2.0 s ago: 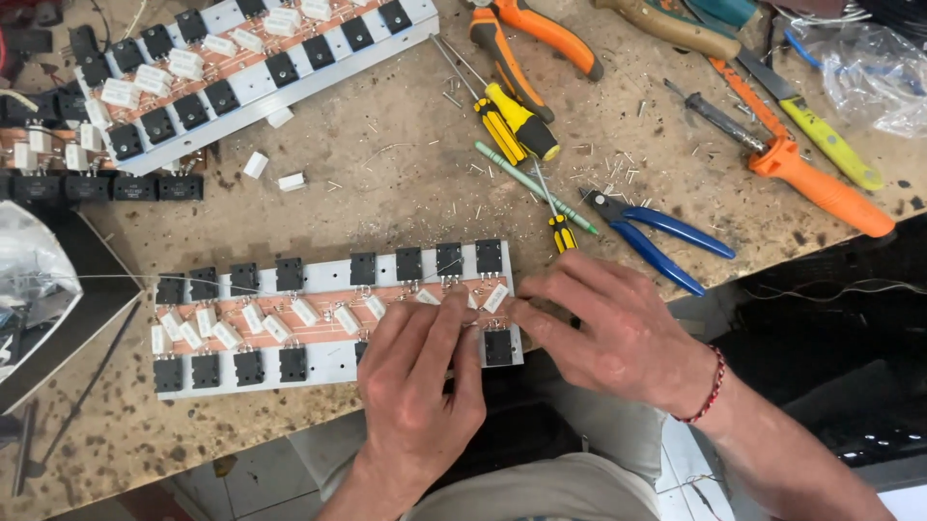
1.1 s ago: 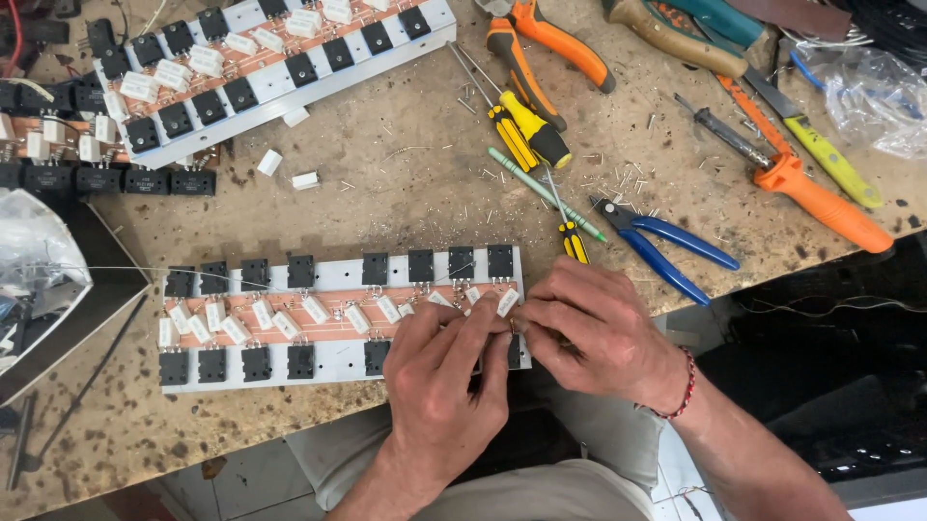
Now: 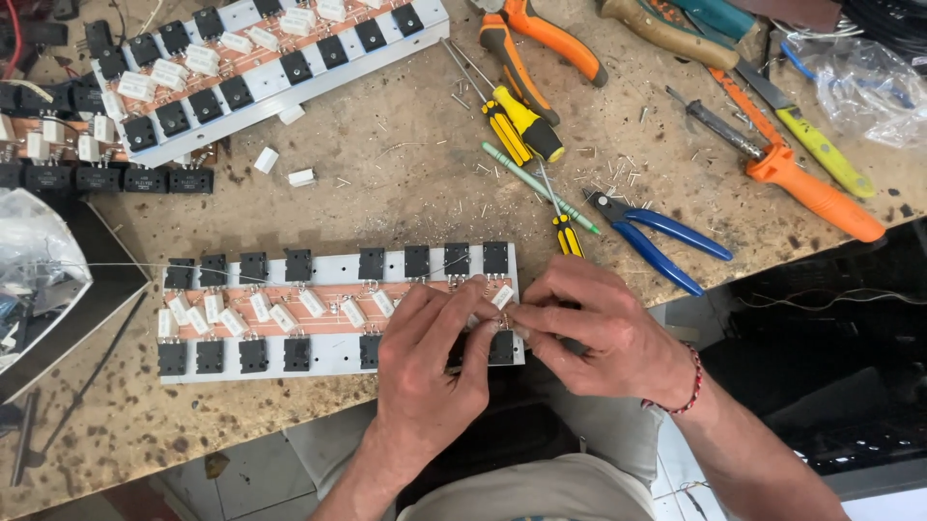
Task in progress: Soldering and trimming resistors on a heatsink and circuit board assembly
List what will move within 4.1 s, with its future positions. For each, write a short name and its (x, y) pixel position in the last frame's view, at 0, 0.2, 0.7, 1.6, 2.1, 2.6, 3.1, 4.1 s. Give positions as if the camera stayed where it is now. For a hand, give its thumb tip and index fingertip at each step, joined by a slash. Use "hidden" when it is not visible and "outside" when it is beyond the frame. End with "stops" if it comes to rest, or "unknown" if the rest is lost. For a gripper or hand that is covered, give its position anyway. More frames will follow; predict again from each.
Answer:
left hand: (491, 312)/(485, 282) (481, 311)/(480, 283) (486, 329)/(493, 292) (518, 320)/(496, 298) (512, 314)/(495, 296) (504, 316)/(487, 299) (503, 299)/(473, 243) (508, 295)/(495, 213)
right hand: (517, 319)/(508, 316) (547, 299)/(519, 300) (534, 306)/(514, 306) (532, 317)/(521, 317) (544, 297)/(517, 306) (529, 320)/(535, 317) (629, 256)/(599, 255) (628, 253)/(618, 237)

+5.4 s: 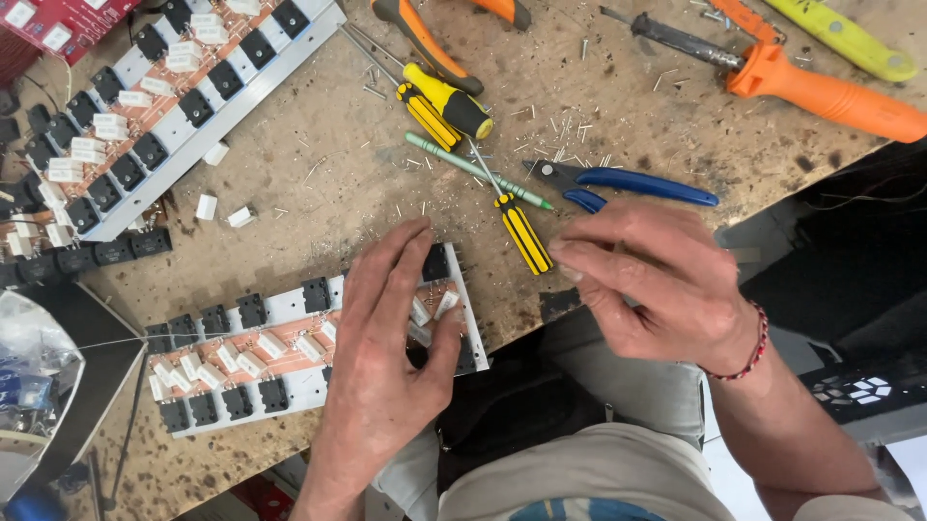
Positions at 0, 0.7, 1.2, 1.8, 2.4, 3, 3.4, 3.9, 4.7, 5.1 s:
left hand: (451, 307)/(431, 234) (374, 361)/(412, 331) (435, 349)/(436, 328) (439, 352)/(420, 329) (441, 354)/(422, 330) (451, 324)/(414, 313) (451, 321)/(416, 314) (446, 327)/(403, 308) (443, 318)/(357, 238) (409, 335)/(370, 297)
right hand: (579, 256)/(556, 251) (651, 250)/(642, 247) (567, 306)/(546, 304) (553, 308)/(541, 299) (477, 320)/(455, 310) (475, 313)/(457, 308) (471, 325)/(465, 319) (523, 280)/(491, 276) (578, 232)/(559, 227) (498, 315)/(481, 307)

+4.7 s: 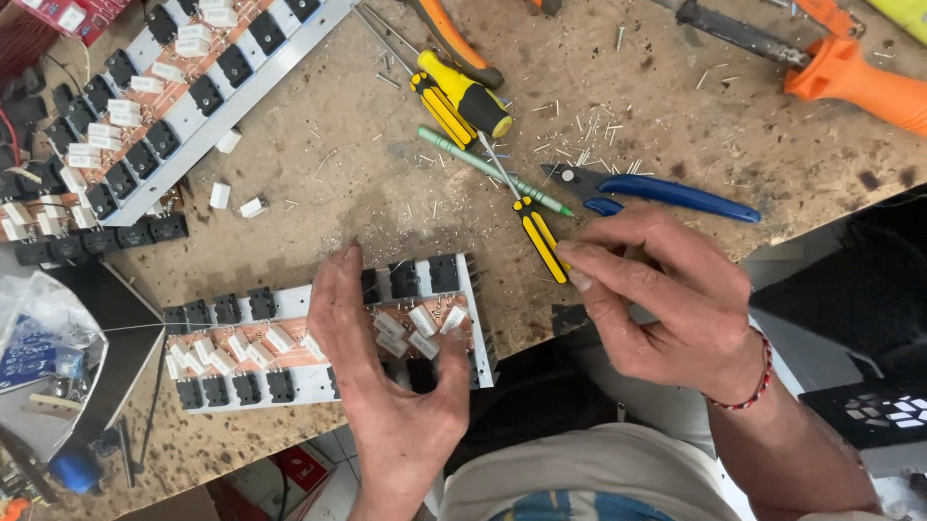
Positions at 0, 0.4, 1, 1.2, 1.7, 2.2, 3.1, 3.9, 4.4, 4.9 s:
orange-handled soldering iron: (826, 69) (826, 69) (826, 69) (826, 69) (826, 69) (826, 69) (826, 69) (826, 69) (826, 69) (838, 87)
left hand: (441, 335)/(351, 254) (402, 357)/(360, 321) (436, 363)/(430, 340) (437, 358)/(435, 333) (426, 358)/(424, 333) (441, 369)/(434, 345) (439, 369)/(443, 339) (425, 377)/(433, 353) (314, 356)/(293, 328) (303, 330)/(318, 301)
right hand: (587, 260)/(566, 254) (496, 342)/(477, 334) (457, 342)/(458, 341) (461, 336)/(457, 338) (495, 323)/(452, 328) (499, 320)/(459, 319) (501, 317)/(461, 320) (562, 343)/(559, 344) (756, 273)/(731, 267) (870, 154)/outside

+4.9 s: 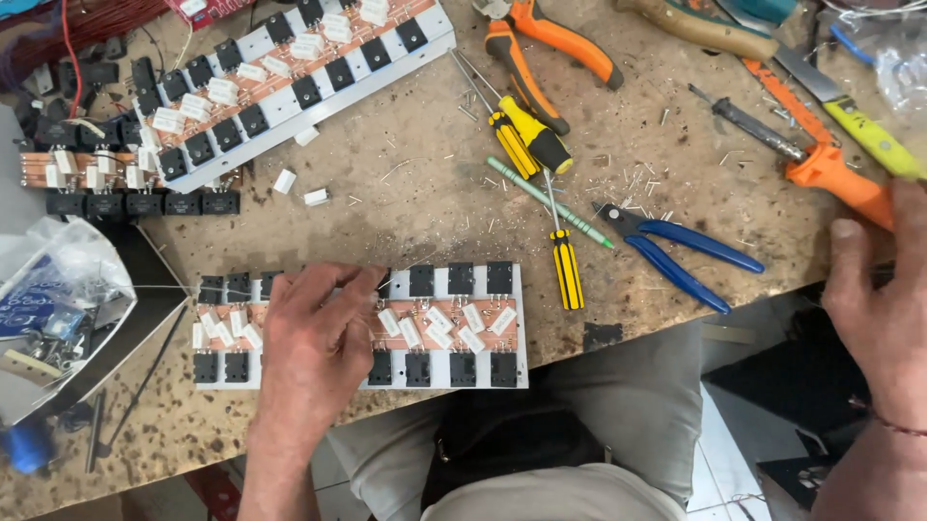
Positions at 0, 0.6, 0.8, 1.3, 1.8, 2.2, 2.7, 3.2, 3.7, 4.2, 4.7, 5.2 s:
orange-handled soldering iron: (820, 168) (754, 362) (704, 384) (689, 377) (676, 376) (674, 379) (669, 383) (669, 383) (730, 347) (818, 168) (795, 156) (792, 143)
thin silver solder wire: (261, 294) (328, 392) (346, 410) (348, 422) (348, 421) (349, 421) (353, 416) (354, 414) (353, 400) (363, 392) (379, 397) (295, 368)
left hand: (353, 302)/(380, 274) (455, 403)/(442, 395) (459, 403)/(462, 401) (468, 402)/(467, 414) (464, 398)/(464, 423) (466, 399)/(466, 416) (467, 392)/(465, 416) (467, 390)/(467, 416) (443, 403)/(440, 396) (497, 381)/(489, 365) (522, 366)/(502, 342) (391, 370)/(381, 342)
right hand: (842, 220)/(887, 187) (772, 411)/(790, 337) (729, 414)/(734, 359) (718, 414)/(725, 356) (701, 402)/(712, 356) (701, 406)/(707, 358) (687, 409)/(699, 363) (688, 402)/(704, 362) (755, 372)/(782, 332) (828, 193)/(854, 160) (792, 176)/(778, 147) (777, 276)/(781, 212)

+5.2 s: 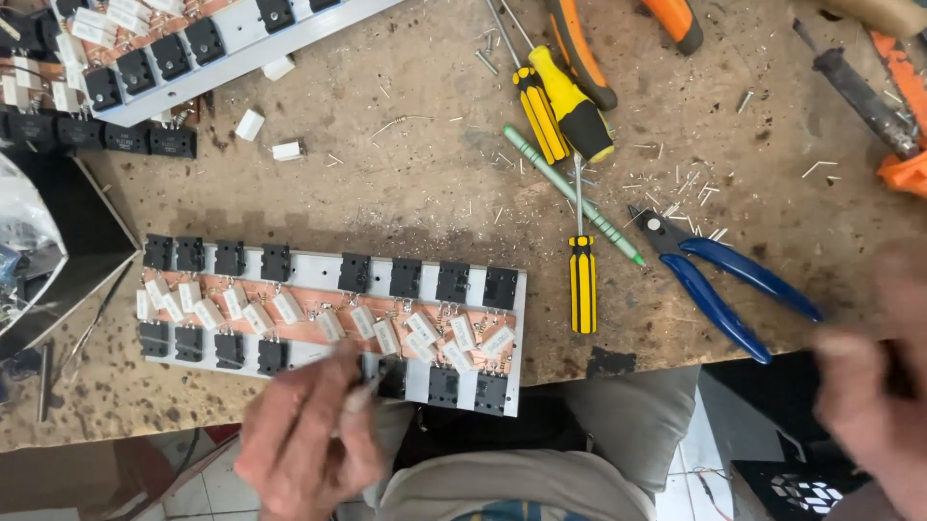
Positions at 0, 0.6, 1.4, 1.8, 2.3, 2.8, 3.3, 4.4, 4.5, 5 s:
aluminium heatsink with circuit board and white resistors: (327, 321) (310, 315) (276, 285) (297, 295) (276, 304) stops
blue-handled flush cutters: (710, 272) (675, 391) (657, 449) outside outside outside (524, 480) (496, 486) (494, 489) (566, 485)
thin silver solder wire: (253, 362) (219, 296) (185, 294) stops
left hand: (361, 389)/(353, 355) (374, 322)/(384, 265) (352, 347)/(378, 312) (336, 350)/(367, 317) (274, 358)/(246, 318) outside (331, 478)/(343, 453) (367, 481)/(377, 445) (356, 481)/(372, 449) (344, 465)/(379, 447)
right hand: (842, 334)/(868, 255) (650, 448)/(668, 347) (635, 507)/(641, 413) outside outside/(476, 519) outside (502, 494)/(495, 438) (484, 508)/(491, 432) (481, 509)/(488, 429) (551, 500)/(542, 431)

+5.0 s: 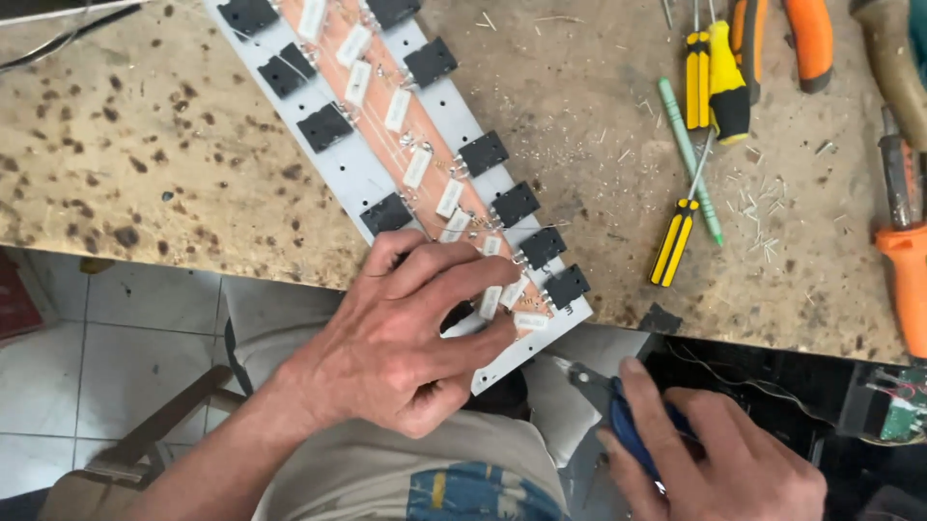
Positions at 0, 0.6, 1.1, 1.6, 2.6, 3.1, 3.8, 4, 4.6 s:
blue-handled flush cutters: (626, 417) (597, 397) (596, 395) (614, 403) (594, 401) (634, 403) (599, 389) (594, 395) (786, 310)
left hand: (456, 345)/(505, 334) (453, 342)/(509, 331) (457, 342)/(505, 334) (455, 351)/(512, 336) (458, 348)/(508, 338) (453, 348)/(509, 333) (461, 338)/(509, 330) (462, 339)/(514, 328) (481, 345)/(522, 321)
right hand: (608, 428)/(627, 363) (578, 402)/(591, 343) (578, 402)/(593, 344) (608, 402)/(618, 341) (582, 402)/(591, 339) (660, 415)/(642, 336) (635, 398)/(596, 322) (620, 371)/(602, 332) (731, 311)/(820, 249)

